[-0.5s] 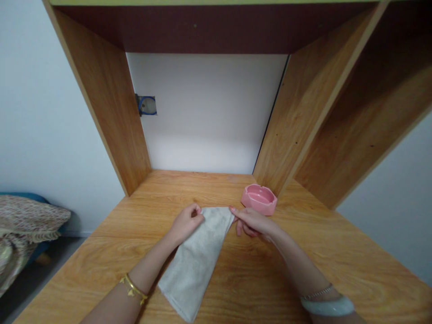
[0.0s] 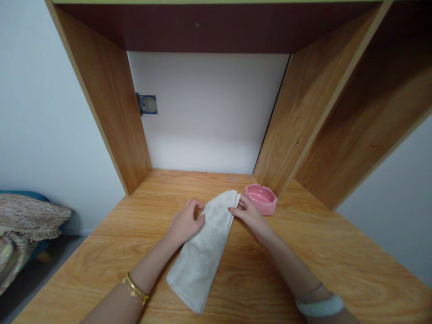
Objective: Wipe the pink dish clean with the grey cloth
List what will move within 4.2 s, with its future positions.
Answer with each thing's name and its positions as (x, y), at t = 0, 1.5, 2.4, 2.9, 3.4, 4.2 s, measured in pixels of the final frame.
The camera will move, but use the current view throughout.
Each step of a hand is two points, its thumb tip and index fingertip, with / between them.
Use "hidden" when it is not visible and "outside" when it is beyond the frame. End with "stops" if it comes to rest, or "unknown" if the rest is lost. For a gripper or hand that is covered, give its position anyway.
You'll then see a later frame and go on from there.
grey cloth: (204, 249) (187, 272) (196, 275) (252, 245) (273, 230) (274, 231)
left hand: (203, 216)/(202, 212) (187, 202)/(193, 204) (187, 203)/(192, 203) (187, 203)/(193, 204) (189, 204)/(194, 205) (190, 206)/(194, 201)
right hand: (227, 209)/(228, 199) (214, 276)/(202, 267) (208, 234)/(211, 237) (265, 228)/(265, 228) (290, 222)/(292, 226) (204, 233)/(204, 213)

